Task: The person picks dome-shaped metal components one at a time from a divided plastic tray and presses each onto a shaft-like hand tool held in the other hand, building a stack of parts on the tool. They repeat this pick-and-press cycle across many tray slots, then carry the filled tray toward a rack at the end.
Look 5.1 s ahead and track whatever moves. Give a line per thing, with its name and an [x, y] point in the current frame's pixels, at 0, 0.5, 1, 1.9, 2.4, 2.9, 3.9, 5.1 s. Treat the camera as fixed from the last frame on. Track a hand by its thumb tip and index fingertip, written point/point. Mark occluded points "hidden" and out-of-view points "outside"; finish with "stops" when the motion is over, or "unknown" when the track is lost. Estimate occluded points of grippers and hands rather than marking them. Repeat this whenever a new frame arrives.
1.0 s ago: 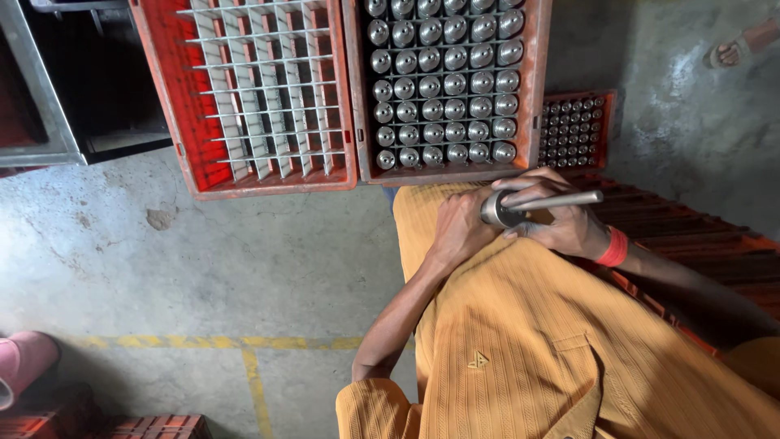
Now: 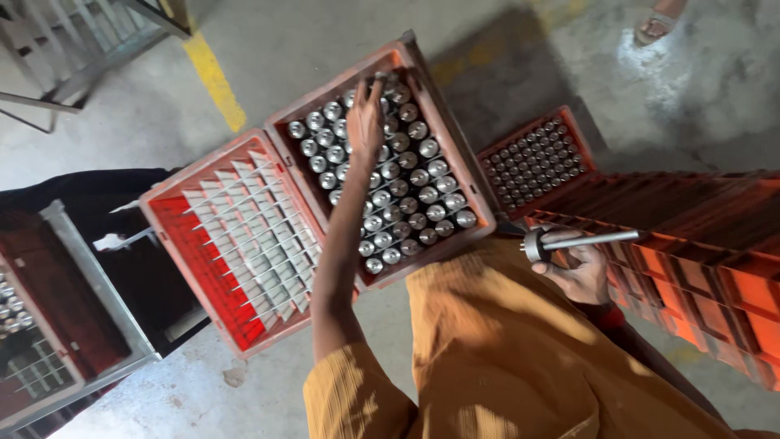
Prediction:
red crate of metal domes: [380, 167] [380, 167] [380, 167] [380, 167] [380, 167] [380, 167] [407, 199] [449, 212]
metal shaft tool with round head: [573, 241] [520, 245] [457, 325] [487, 298] [501, 281] [478, 266] [470, 248] hidden
dark metal ring: [375, 88] [360, 301] [335, 299] [413, 424] [398, 423] [330, 341] [402, 318] hidden
left hand: [376, 92]/[379, 66] [364, 290]/[356, 280] [359, 361]/[367, 281] [423, 415]/[411, 411] [400, 408]/[391, 403] [334, 326]/[334, 324] [410, 299]/[398, 297] [369, 206]/[350, 216]
right hand: [536, 263]/[545, 239] [482, 264]/[496, 268] [418, 323]/[420, 329] [465, 306]/[471, 316] [475, 276]/[473, 287] [456, 250]/[445, 255] [440, 238]/[443, 242] unknown

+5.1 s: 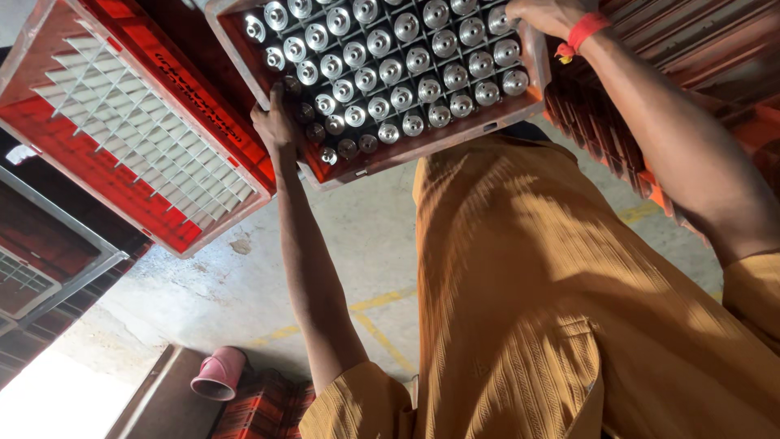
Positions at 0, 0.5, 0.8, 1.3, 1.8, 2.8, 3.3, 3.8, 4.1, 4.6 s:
red crate of metal domes: [384, 67] [381, 70] [379, 68] [380, 63] [386, 63] [419, 49] [404, 28] [301, 27] [336, 32] [319, 79]
metal shaft tool with round head: hidden hidden hidden [530, 9] [534, 30] outside [544, 25] [407, 104] [401, 92] [371, 126]
dark metal ring: hidden hidden hidden hidden hidden hidden hidden hidden [251, 251] [183, 267]
left hand: [276, 69]/[265, 83] [276, 71]/[276, 87] [277, 80]/[270, 97] [283, 103]/[290, 113] [284, 137]/[280, 135] [320, 112]/[315, 126] outside outside [254, 235]/[245, 234] [173, 254]/[174, 252]

